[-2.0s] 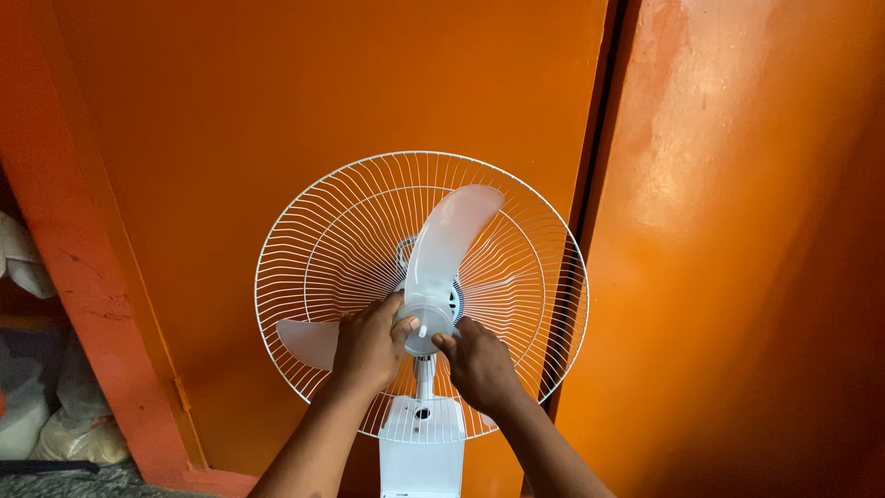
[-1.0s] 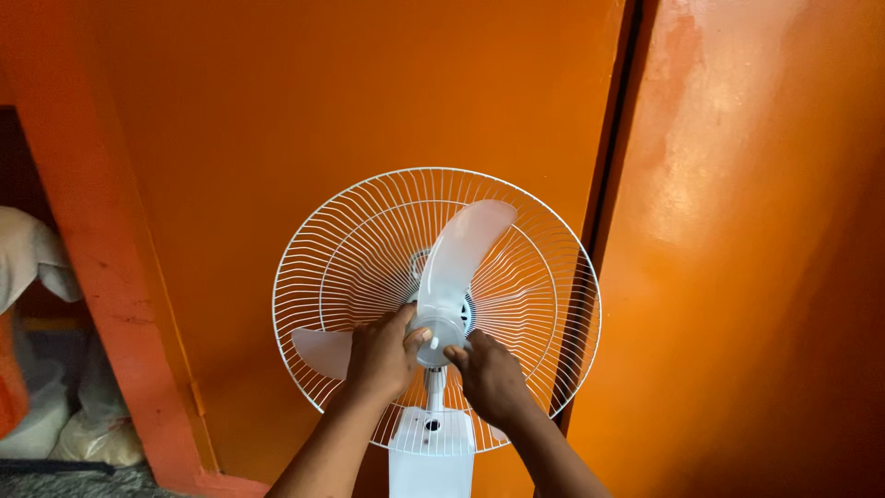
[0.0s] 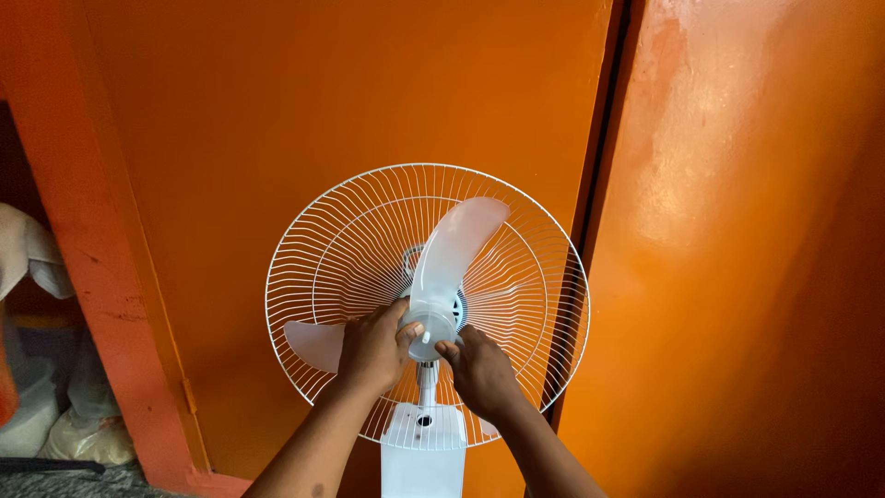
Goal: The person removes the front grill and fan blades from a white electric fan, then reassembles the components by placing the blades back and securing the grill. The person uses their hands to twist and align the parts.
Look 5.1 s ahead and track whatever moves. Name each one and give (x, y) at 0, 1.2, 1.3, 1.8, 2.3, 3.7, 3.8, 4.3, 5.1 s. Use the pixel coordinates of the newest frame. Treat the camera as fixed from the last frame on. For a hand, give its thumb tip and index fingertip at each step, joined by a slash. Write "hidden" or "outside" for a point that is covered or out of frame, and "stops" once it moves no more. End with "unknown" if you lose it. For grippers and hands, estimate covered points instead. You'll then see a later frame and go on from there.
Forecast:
left hand: (421, 324)/(410, 305) (415, 174)/(402, 185) (416, 176)/(408, 179) (415, 174)/(406, 178) (416, 162)/(403, 177) (407, 172)/(398, 181) (405, 180)/(396, 186) (300, 236)/(302, 231) (301, 246)/(303, 239)
right hand: (437, 343)/(459, 356) (417, 391)/(404, 397) (384, 446)/(383, 441) (421, 355)/(405, 298) (362, 480)/(374, 476) (444, 331)/(461, 301) (488, 297)/(532, 266) (556, 287)/(564, 277) (575, 269)/(567, 269)

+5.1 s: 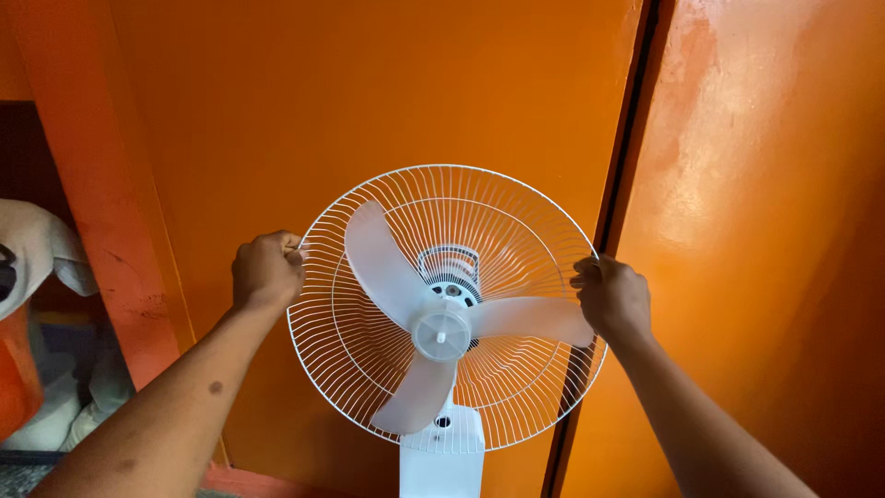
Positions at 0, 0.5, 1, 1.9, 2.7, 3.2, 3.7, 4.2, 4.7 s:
left hand: (302, 254)/(303, 246) (378, 194)/(367, 169) (371, 191)/(366, 174) (382, 196)/(369, 171) (383, 202)/(368, 175) (382, 203)/(365, 174) (388, 198)/(368, 177) (395, 183)/(371, 189) (400, 183)/(366, 180)
right hand: (590, 272)/(582, 272) (469, 327)/(488, 276) (418, 454)/(443, 417) (419, 395)/(441, 346) (457, 351)/(472, 335) (485, 350)/(474, 302) (468, 341)/(452, 295) (439, 463)/(447, 448) (435, 363)/(446, 372)

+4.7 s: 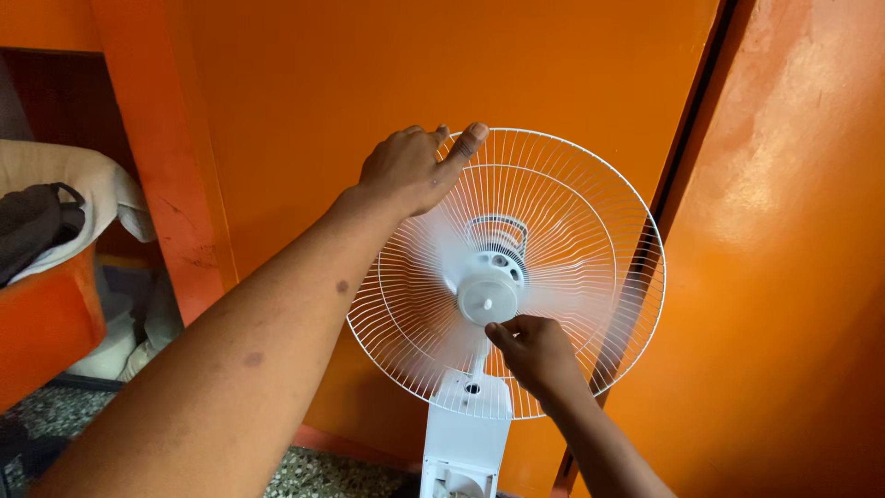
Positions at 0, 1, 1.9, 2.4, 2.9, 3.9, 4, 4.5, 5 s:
left hand: (481, 134)/(437, 133) (479, 144)/(429, 129) (476, 141)/(427, 132) (464, 144)/(443, 128) (446, 151)/(437, 127) (441, 175)/(432, 120) (452, 155)/(433, 125) (428, 103)/(400, 166) (453, 143)/(432, 124)
right hand: (490, 325)/(498, 337) (496, 297)/(504, 313) (500, 300)/(518, 290) (513, 305)/(532, 297) (533, 301)/(545, 261) (526, 347)/(553, 273) (526, 364)/(563, 300) (480, 381)/(494, 361) (489, 347)/(506, 320)

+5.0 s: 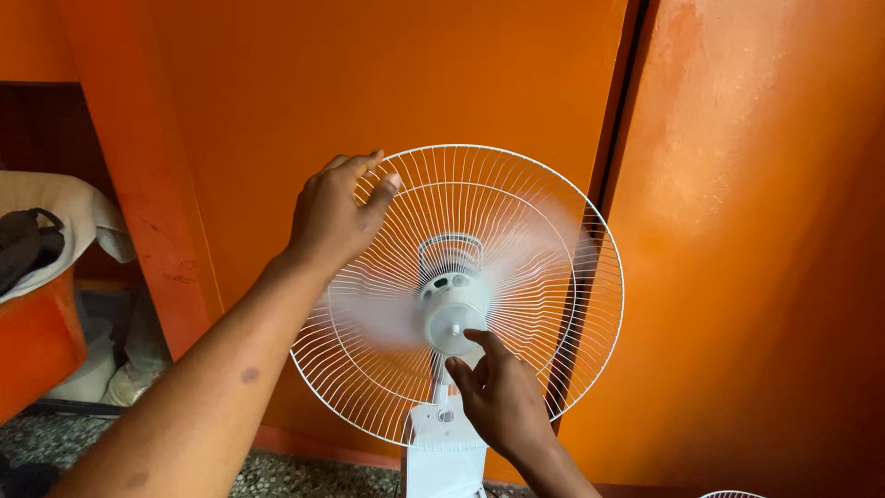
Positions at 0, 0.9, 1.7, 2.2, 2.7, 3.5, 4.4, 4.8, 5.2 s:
left hand: (398, 173)/(379, 154) (391, 184)/(374, 155) (392, 180)/(375, 155) (383, 159)/(376, 178) (349, 129)/(366, 176) (342, 146)/(373, 164) (293, 131)/(368, 174) (376, 205)/(358, 163) (397, 266)/(356, 222)
right hand: (452, 365)/(469, 335) (456, 359)/(485, 300) (465, 342)/(477, 295) (486, 322)/(480, 288) (504, 322)/(485, 267) (492, 306)/(490, 270) (470, 383)/(482, 343) (458, 389)/(480, 338) (471, 377)/(480, 361)

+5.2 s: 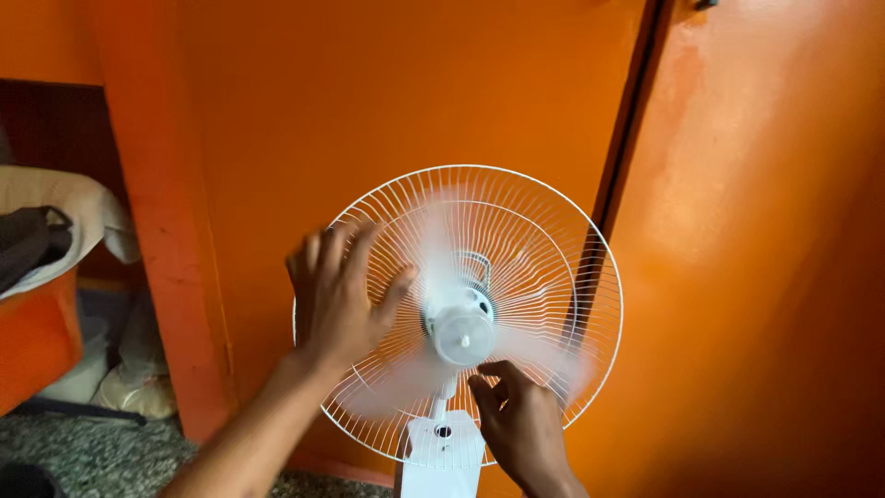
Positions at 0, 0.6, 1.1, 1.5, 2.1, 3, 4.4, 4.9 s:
left hand: (411, 274)/(374, 231) (462, 333)/(480, 350) (461, 335)/(472, 351) (468, 338)/(471, 354) (467, 335)/(470, 352) (470, 330)/(463, 340) (482, 342)/(466, 347) (477, 342)/(462, 343)
right hand: (474, 383)/(482, 369) (504, 409)/(509, 408) (501, 404)/(505, 403) (493, 400)/(495, 407) (495, 399)/(497, 407) (516, 397)/(525, 384) (488, 393)/(504, 370) (477, 344)/(499, 298)

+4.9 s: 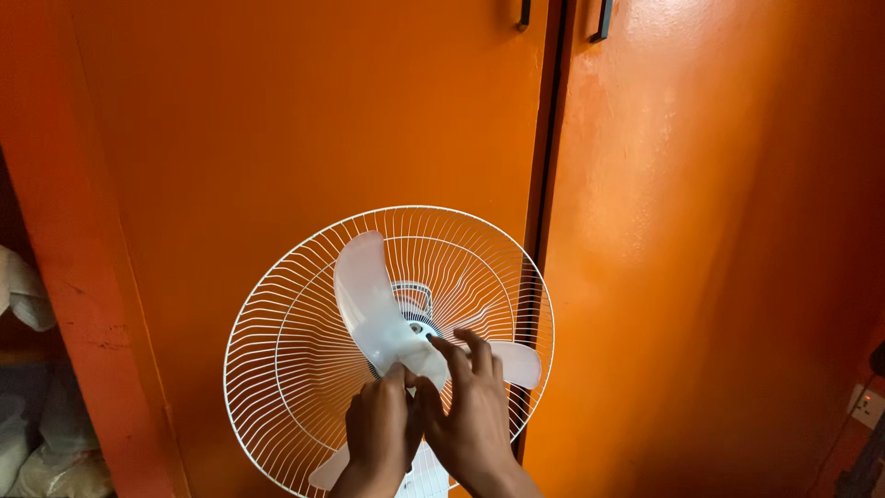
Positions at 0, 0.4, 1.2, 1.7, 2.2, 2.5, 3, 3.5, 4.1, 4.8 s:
left hand: (426, 383)/(411, 386) (398, 374)/(368, 351) (409, 353)/(405, 362) (410, 353)/(407, 366) (410, 351)/(410, 364) (415, 354)/(407, 364) (417, 356)/(407, 358) (430, 355)/(383, 326) (659, 474)/(618, 374) outside/(748, 481)
right hand: (422, 389)/(439, 338) (408, 358)/(432, 332) (408, 357)/(438, 362) (410, 358)/(440, 365) (408, 359)/(439, 364) (411, 360)/(440, 363) (414, 364)/(442, 364) (466, 381)/(488, 360) (663, 439)/(678, 417) outside

